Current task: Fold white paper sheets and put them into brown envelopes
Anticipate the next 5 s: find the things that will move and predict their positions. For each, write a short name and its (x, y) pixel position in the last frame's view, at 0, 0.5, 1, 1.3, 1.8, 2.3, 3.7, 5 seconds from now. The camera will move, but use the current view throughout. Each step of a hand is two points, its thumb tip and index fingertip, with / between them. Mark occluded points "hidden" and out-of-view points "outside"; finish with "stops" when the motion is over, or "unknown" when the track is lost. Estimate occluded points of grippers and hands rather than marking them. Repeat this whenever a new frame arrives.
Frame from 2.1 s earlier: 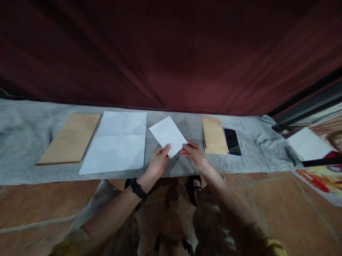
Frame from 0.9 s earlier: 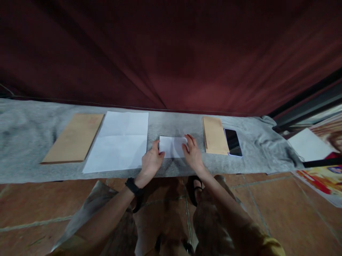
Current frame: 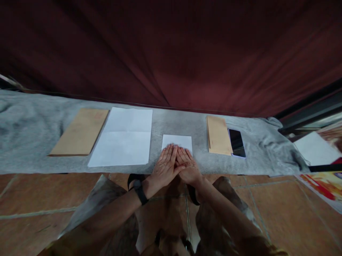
left hand: (183, 167)/(176, 147) (184, 171)/(173, 149) (182, 170)/(171, 149) (182, 170)/(171, 150) (181, 170)/(169, 150) (179, 166)/(166, 150) (175, 148)/(168, 137) (169, 150)/(165, 139)
right hand: (176, 164)/(172, 152) (183, 160)/(185, 146) (186, 151)/(189, 140) (178, 152)/(179, 141) (181, 148)/(185, 137) (184, 146)/(190, 136) (187, 146)/(191, 136) (176, 156)/(176, 143)

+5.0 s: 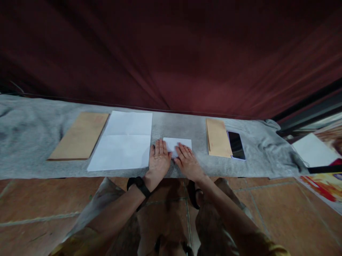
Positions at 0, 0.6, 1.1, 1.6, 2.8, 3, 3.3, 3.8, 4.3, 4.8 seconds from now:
left hand: (170, 153)/(165, 142) (169, 154)/(169, 145) (168, 153)/(167, 144) (167, 152)/(164, 141) (165, 147)/(163, 148) (165, 147)/(164, 148) (165, 146)/(164, 148) (164, 147)/(164, 148) (164, 148)/(162, 145) (163, 151)/(162, 146)
right hand: (176, 159)/(176, 146) (183, 156)/(183, 145) (188, 153)/(189, 143) (188, 152)/(189, 143) (186, 152)/(187, 141) (179, 155)/(178, 145) (176, 157)/(175, 147) (185, 155)/(183, 145) (191, 154)/(189, 145) (191, 150)/(190, 143)

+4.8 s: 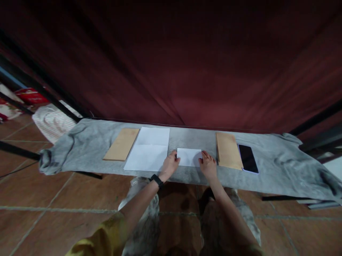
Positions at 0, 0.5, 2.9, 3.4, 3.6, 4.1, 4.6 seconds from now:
folded white paper sheet: (189, 157) (189, 157) (189, 156) (198, 147) (204, 146) (197, 151) (195, 155)
left hand: (178, 158)/(177, 154) (132, 147)/(127, 142) (121, 153)/(116, 151) (148, 148)/(147, 140) (152, 147)/(152, 139) (149, 149)/(149, 142) (145, 150)/(144, 143)
right hand: (202, 159)/(201, 153) (198, 160)/(202, 153) (190, 167)/(186, 160) (199, 151)/(197, 151) (205, 152)/(208, 152) (201, 157)/(205, 157) (199, 163)/(200, 164)

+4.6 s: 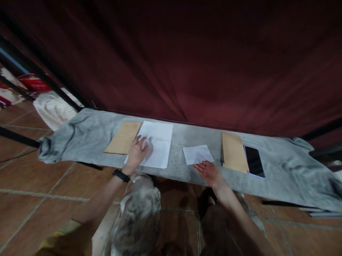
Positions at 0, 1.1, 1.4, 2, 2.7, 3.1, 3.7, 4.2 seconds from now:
folded white paper sheet: (198, 154) (198, 156) (198, 155) (198, 156) (203, 153) (202, 146) stops
brown paper envelope: (123, 137) (124, 137) (125, 136) (118, 132) (175, 139) (179, 137) (188, 140) (177, 153)
left hand: (146, 145)/(146, 138) (124, 143)/(114, 138) (124, 143)/(112, 138) (117, 134)/(111, 135) (177, 147)/(174, 144) (183, 148)/(182, 144) (185, 157)/(183, 157) (186, 174)/(198, 151)
right hand: (202, 162)/(204, 163) (195, 161)/(191, 161) (194, 161)/(191, 160) (194, 161)/(192, 160) (194, 155)/(192, 154) (196, 151)/(195, 150) (202, 152)/(202, 148) (196, 157)/(194, 154)

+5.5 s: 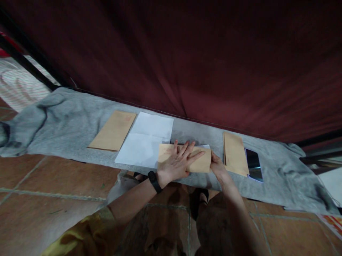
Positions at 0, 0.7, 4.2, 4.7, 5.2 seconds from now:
brown paper envelope: (184, 159) (186, 157) (189, 164) (189, 161) (187, 157)
left hand: (189, 172)/(202, 151) (187, 170)/(198, 148) (183, 171)/(200, 157) (183, 169)/(200, 155) (182, 167)/(200, 152)

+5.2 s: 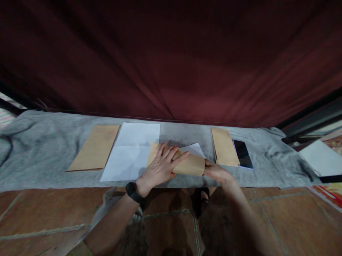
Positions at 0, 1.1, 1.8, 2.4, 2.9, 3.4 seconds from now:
brown paper envelope: (177, 161) (159, 154) (159, 154) (159, 152) (161, 151) (164, 153)
left hand: (174, 172)/(188, 153) (158, 165)/(162, 140) (159, 166)/(162, 141) (160, 163)/(165, 140) (163, 163)/(168, 140) (165, 165)/(171, 142)
right hand: (194, 168)/(193, 165) (197, 156)/(202, 151) unknown

